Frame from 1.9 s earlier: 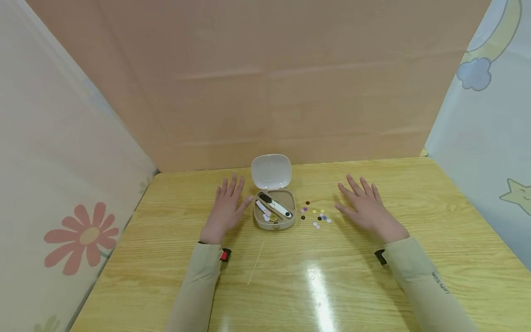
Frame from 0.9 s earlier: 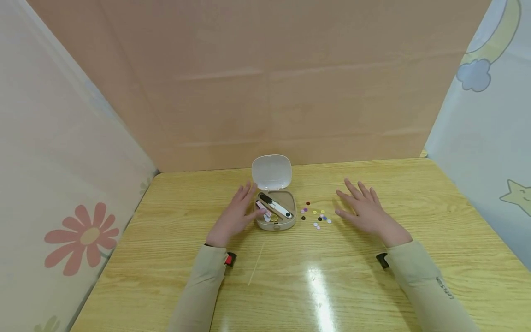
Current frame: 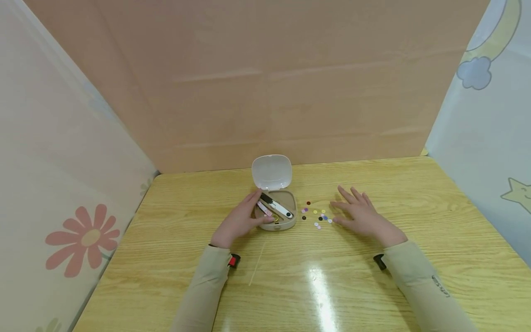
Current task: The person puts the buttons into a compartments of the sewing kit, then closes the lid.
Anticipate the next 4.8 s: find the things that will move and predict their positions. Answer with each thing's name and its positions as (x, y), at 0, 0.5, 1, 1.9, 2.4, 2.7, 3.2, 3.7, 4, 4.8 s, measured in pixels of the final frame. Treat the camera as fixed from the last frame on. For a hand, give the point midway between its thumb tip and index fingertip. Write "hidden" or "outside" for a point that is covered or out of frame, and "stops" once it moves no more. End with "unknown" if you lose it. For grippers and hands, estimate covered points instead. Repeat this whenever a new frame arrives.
right hand: (338, 213) (337, 218) stops

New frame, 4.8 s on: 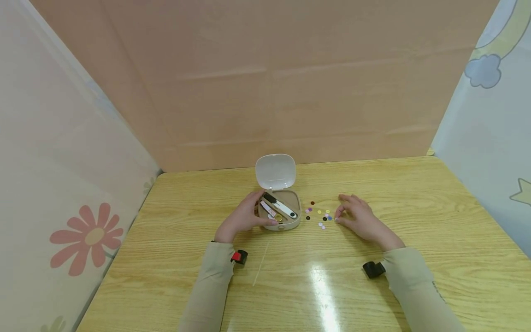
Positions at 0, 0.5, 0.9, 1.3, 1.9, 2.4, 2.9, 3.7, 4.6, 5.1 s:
small white button: (337, 219) (335, 216) (331, 213) (325, 208) (310, 207) (303, 205) (297, 204) (292, 204) stops
right hand: (343, 222) (341, 219) (338, 216) (330, 212) (315, 211) (308, 209) (303, 207) (298, 207) (298, 205) (307, 204)

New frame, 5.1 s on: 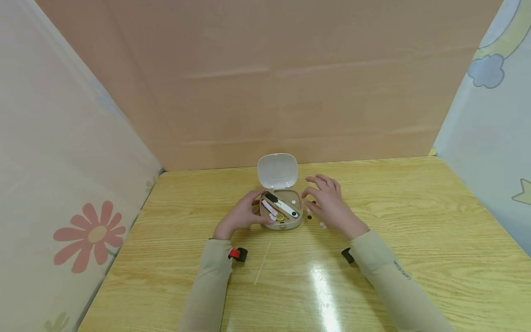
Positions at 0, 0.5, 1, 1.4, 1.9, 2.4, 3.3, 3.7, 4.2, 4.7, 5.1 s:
right hand: (309, 203) (320, 204) (329, 203) (334, 205) (337, 210) stops

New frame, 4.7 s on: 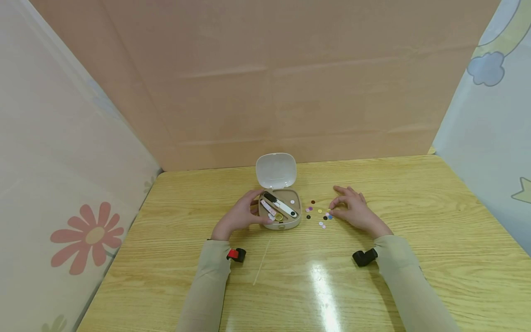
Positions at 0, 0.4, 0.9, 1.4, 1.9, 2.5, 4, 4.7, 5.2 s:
pale yellow button: (330, 210) (330, 209) (330, 209) (330, 209) (329, 207) (326, 205) (312, 200) (305, 201) (300, 202)

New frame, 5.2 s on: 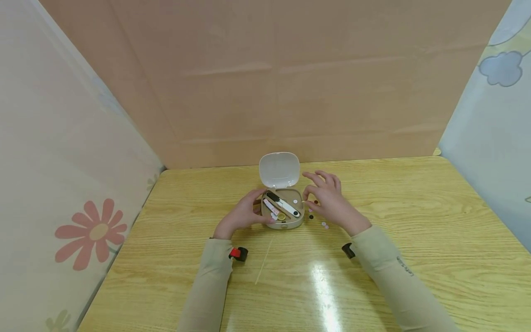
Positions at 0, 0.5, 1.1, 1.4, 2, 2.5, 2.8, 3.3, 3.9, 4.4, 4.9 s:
right hand: (311, 205) (308, 206) (307, 207) (306, 207) (306, 207) (311, 202) (316, 201) (325, 204) (332, 206) (338, 210) (338, 216)

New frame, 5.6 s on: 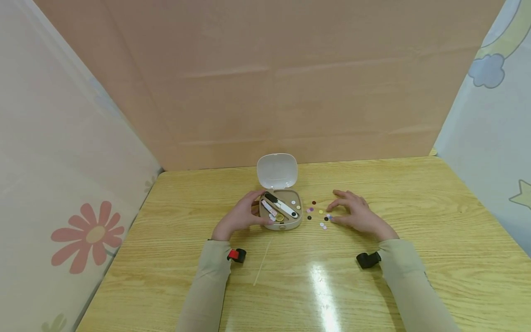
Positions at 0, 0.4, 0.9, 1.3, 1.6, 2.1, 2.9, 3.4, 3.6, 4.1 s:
small blue button: (330, 219) (330, 219) (330, 218) (332, 217) (332, 217) (332, 216) (330, 213) (326, 208) (322, 206) (312, 205)
right hand: (336, 218) (336, 219) (337, 220) (338, 220) (339, 219) (338, 219) (336, 217) (332, 210) (328, 209) (318, 206)

